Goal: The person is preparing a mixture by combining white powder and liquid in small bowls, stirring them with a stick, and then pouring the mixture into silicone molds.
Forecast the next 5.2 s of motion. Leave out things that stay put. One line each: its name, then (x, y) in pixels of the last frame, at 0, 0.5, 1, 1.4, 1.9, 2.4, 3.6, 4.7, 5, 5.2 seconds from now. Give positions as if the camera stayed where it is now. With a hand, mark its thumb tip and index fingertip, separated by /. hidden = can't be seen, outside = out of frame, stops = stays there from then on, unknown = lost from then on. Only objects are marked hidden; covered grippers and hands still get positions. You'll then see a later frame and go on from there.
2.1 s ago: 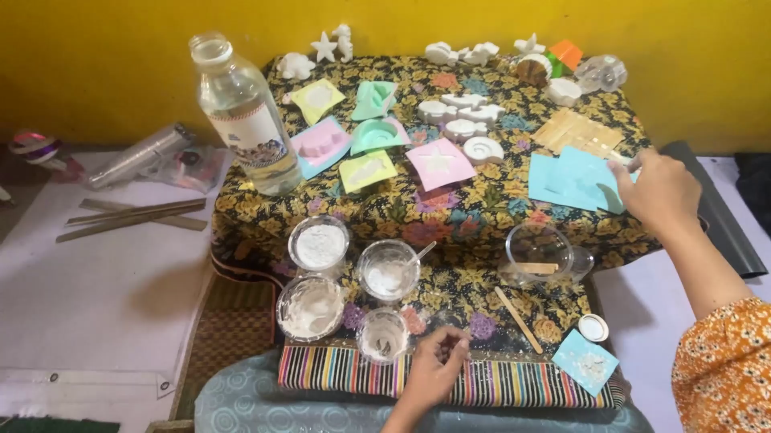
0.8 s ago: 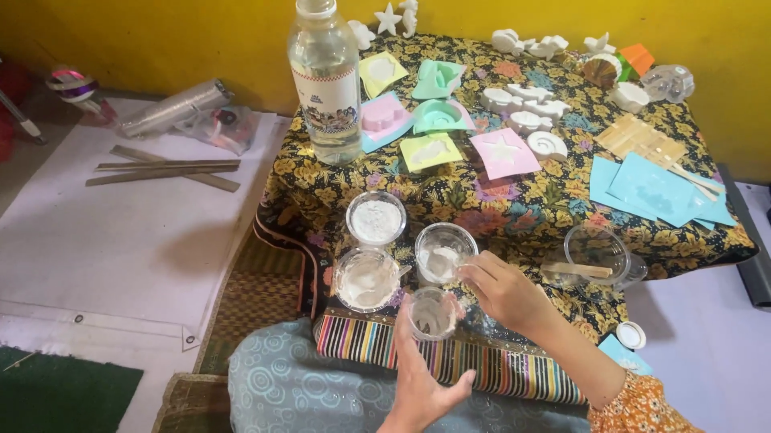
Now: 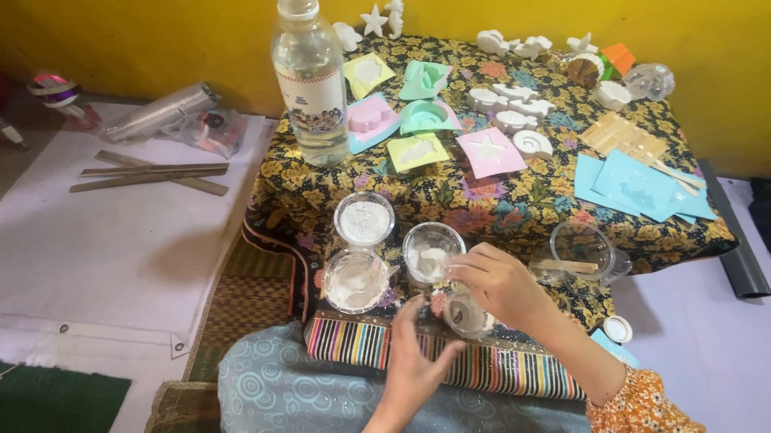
clear plastic spoon: (442, 262) (441, 263) (443, 266) (440, 272) (442, 277) (453, 263) (473, 255) (512, 307) (485, 269) (439, 281)
left hand: (463, 344)/(419, 299) (441, 285)/(411, 257) (444, 275)/(415, 252) (433, 276)/(405, 251) (425, 271)/(406, 255) (444, 275)/(410, 256) (454, 277)/(417, 251) (451, 283)/(412, 250) (454, 277)/(420, 251) (444, 283)/(413, 256)
right hand: (466, 284)/(451, 274) (459, 269)/(456, 276) (463, 269)/(460, 272) (461, 281)/(451, 280) (463, 283)/(448, 282) (480, 249)/(468, 249) (509, 245)/(500, 242) (553, 314)/(543, 311) (522, 282)/(514, 276) (457, 281)/(438, 290)

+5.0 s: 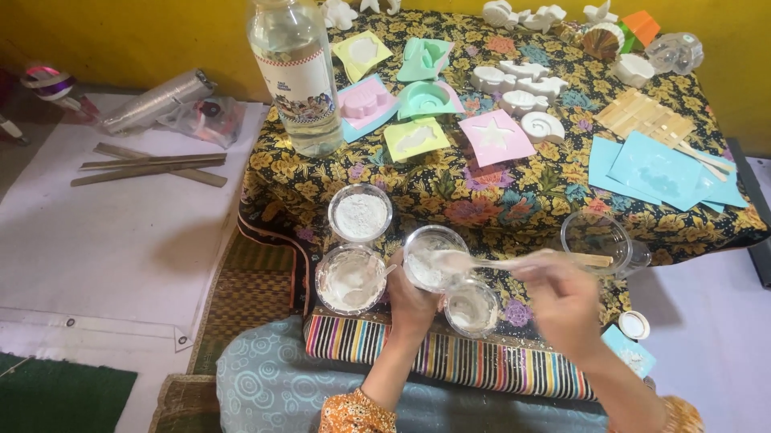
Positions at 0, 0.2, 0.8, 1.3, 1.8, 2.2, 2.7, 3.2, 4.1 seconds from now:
clear plastic spoon: (484, 263) (435, 278) (440, 275) (444, 273) (457, 254) (468, 249) (472, 249) (516, 289) (489, 312)
left hand: (452, 273)/(416, 246) (441, 278)/(409, 250) (432, 274)/(411, 249) (425, 271)/(396, 241) (442, 271)/(401, 248) (456, 271)/(408, 246) (448, 272)/(407, 251) (447, 277)/(412, 245) (448, 272)/(421, 247)
right hand: (523, 279)/(515, 274) (453, 280)/(433, 290) (455, 286)/(446, 287) (456, 275)/(446, 276) (480, 245)/(465, 248) (494, 237)/(485, 236) (501, 239)/(494, 236) (556, 281)/(543, 274) (523, 340)/(503, 334)

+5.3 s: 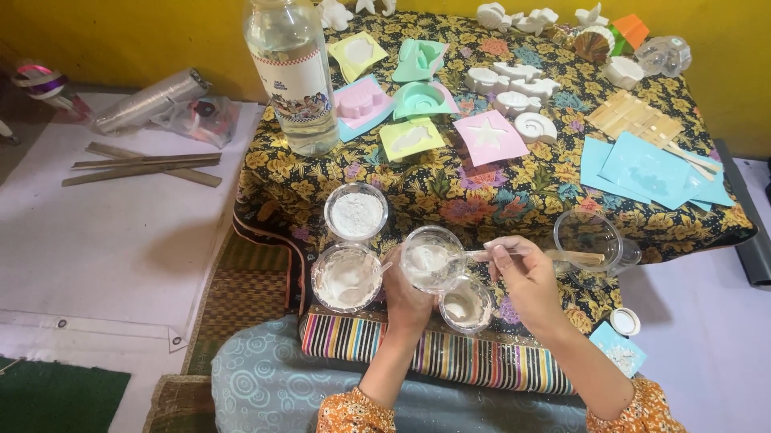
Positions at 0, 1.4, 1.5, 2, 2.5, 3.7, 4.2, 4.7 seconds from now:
small clear mixing cup: (465, 304) (465, 304) (465, 304) (465, 304) (465, 304) (480, 314) (473, 299) (475, 294)
clear plastic spoon: (469, 256) (488, 311) (486, 309) (462, 251) (456, 237) stops
left hand: (448, 267)/(409, 243) (442, 278)/(404, 239) (441, 276)/(402, 241) (444, 276)/(406, 236) (443, 275)/(404, 240) (487, 337)/(469, 299) (463, 326)/(455, 275) (467, 320)/(451, 273)
right hand: (496, 249)/(485, 251) (513, 334)/(496, 322) (520, 329)/(502, 319) (484, 257)/(479, 240) (476, 317)/(469, 317) (491, 319)/(496, 314) (509, 299)/(501, 288) (508, 296)/(511, 291)

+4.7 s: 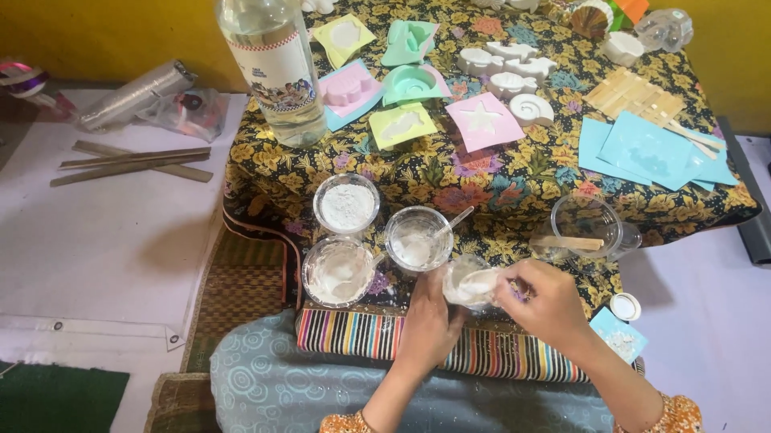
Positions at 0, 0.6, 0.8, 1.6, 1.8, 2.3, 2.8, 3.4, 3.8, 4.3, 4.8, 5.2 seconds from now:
small clear mixing cup: (470, 284) (468, 283) (471, 280) (465, 296) (465, 296) (465, 296) (460, 293) (457, 285) (464, 284) (461, 275) (468, 263) (461, 283)
short plaster-coated scoop: (479, 283) (480, 283) (483, 276) (458, 286) (460, 290) (463, 288) (461, 292) (464, 287) (468, 281) (473, 276) (333, 265) (334, 264)
left hand: (462, 310)/(445, 263) (461, 306)/(443, 262) (458, 310)/(446, 266) (451, 305)/(443, 288) (450, 308)/(448, 288) (454, 310)/(453, 285) (482, 336)/(431, 272) (466, 315)/(427, 286) (462, 311)/(438, 275) (452, 304)/(436, 272) (455, 296)/(440, 286) (455, 299)/(440, 280)
right hand: (502, 286)/(506, 280) (502, 284)/(506, 279) (498, 274)/(502, 267) (475, 293)/(463, 271) (473, 294)/(472, 279) (484, 296)/(473, 280) (482, 299)/(476, 289) (476, 290)/(476, 285) (480, 282)/(481, 275) (486, 272)/(487, 264) (335, 250)/(340, 248) (357, 248)/(350, 228)

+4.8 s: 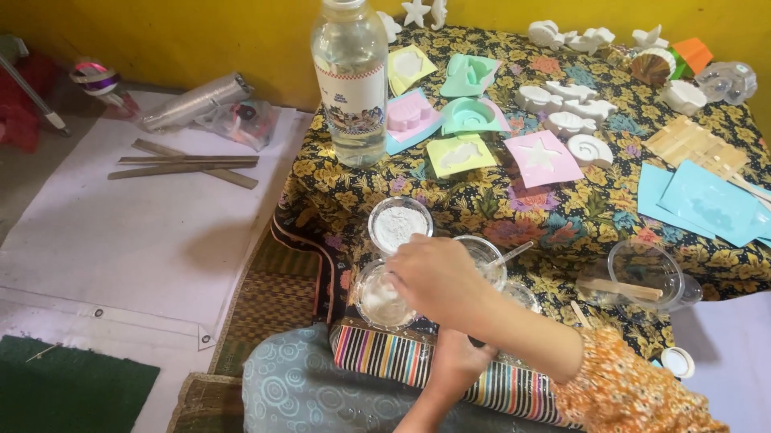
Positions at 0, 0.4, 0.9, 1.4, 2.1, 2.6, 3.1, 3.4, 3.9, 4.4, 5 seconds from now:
small clear mixing cup: (518, 301) (509, 320) (498, 346) (509, 321) (513, 312) (516, 306) (510, 307) (511, 309) (507, 318) (511, 321) (507, 329)
clear plastic spoon: (504, 260) (504, 260) (504, 260) (504, 260) (504, 260) (504, 260) (504, 260) (504, 260) (504, 260) (504, 260) (491, 277)
left hand: (503, 333)/(485, 321) (501, 337)/(485, 314) (503, 350)/(499, 310) (502, 355)/(491, 306) (501, 348)/(493, 322) (494, 384)/(488, 355) (475, 411)/(474, 386) (463, 402)/(464, 378) (502, 348)/(486, 309) (508, 348)/(499, 310) (500, 352)/(488, 310)
right hand: (390, 275)/(394, 273) (417, 276)/(411, 256) (525, 370)/(536, 300) (493, 346)/(512, 320) (435, 306)/(438, 269) (406, 300)/(407, 294) (423, 298)/(415, 300) (421, 295)/(419, 292) (552, 356)/(553, 341) (517, 267)/(523, 236) (502, 271)/(489, 279)

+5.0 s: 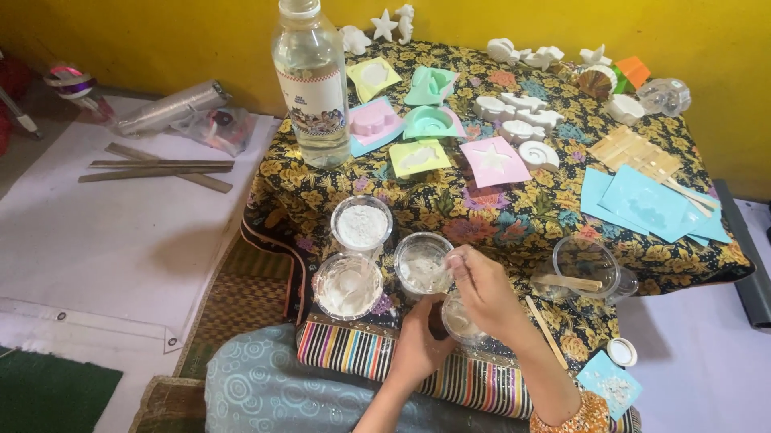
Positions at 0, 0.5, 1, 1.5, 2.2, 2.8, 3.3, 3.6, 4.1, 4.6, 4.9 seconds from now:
small clear mixing cup: (464, 318) (464, 312) (466, 309) (464, 305) (464, 305) (460, 305) (455, 304) (452, 304) (468, 300) (470, 311) (475, 311)
clear plastic spoon: (442, 265) (448, 261) (460, 258) (519, 310) (452, 250) hidden hidden hidden (453, 255) stops
clear labeled water bottle: (312, 87) (312, 87) (312, 87) (312, 87) (312, 87) (312, 87) (315, 82) (333, 39) (614, 338) (574, 384) (565, 386)
left hand: (457, 339)/(447, 301) (457, 336)/(446, 298) (458, 335)/(447, 298) (459, 333)/(443, 299) (456, 333)/(445, 297) (460, 333)/(452, 300) (457, 325)/(450, 296) (460, 326)/(444, 294) (466, 332)/(448, 295) (474, 341)/(450, 301) (468, 340)/(449, 299)
right hand: (453, 260)/(443, 268) (470, 249)/(457, 257) (494, 243)/(480, 252) (581, 320)/(568, 323) (485, 232)/(476, 222) (310, 140)/(374, 55) (290, 124)/(333, 81) (304, 103)/(340, 28) (623, 328)/(602, 319) outside/(572, 357) (580, 416)/(579, 363)

